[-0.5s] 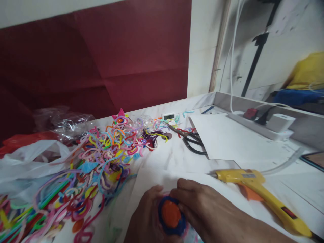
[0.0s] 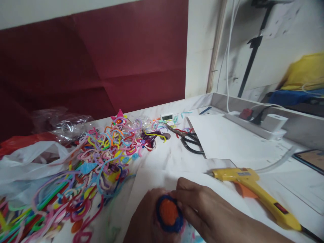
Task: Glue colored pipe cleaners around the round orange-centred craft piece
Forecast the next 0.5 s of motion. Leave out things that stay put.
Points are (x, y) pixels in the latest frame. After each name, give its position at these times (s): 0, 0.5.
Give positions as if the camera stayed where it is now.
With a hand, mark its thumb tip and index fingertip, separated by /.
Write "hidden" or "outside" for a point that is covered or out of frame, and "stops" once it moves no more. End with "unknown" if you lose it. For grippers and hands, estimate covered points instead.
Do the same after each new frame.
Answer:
light blue pipe cleaner: (180, 205) (187, 200)
right hand: (181, 203)/(175, 218) (183, 201)/(173, 204)

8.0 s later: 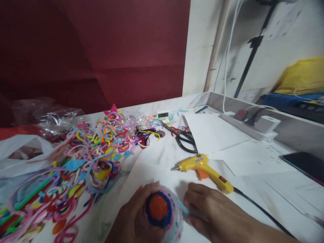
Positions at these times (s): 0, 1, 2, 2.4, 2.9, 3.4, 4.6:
light blue pipe cleaner: (191, 214) (186, 202) (175, 197) (172, 196) hidden hidden (186, 226)
left hand: (163, 226)/(159, 191) (164, 227)/(157, 188) (160, 222)/(158, 189) (161, 227)/(160, 190) (159, 224)/(158, 188) (160, 223)/(160, 189) (157, 215)/(158, 192)
right hand: (189, 215)/(185, 215) (172, 199)/(171, 213) (174, 204)/(174, 215) (178, 200)/(168, 206) (172, 200)/(162, 213) (173, 210)/(155, 204) (167, 202)/(154, 201)

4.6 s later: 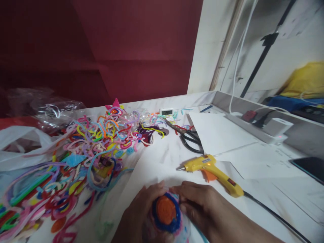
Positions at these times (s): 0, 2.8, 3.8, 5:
left hand: (164, 217)/(164, 192) (173, 237)/(172, 192) (175, 236)/(176, 203) (170, 235)/(167, 186)
right hand: (177, 205)/(161, 202) (168, 205)/(173, 182) (177, 191)/(180, 199) (183, 226)/(168, 197)

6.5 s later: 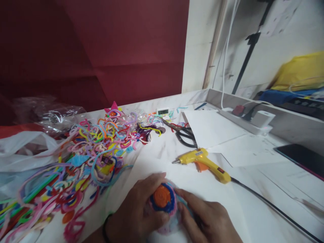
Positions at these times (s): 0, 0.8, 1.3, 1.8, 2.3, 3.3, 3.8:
light blue pipe cleaner: (182, 201) hidden hidden hidden hidden hidden (175, 187)

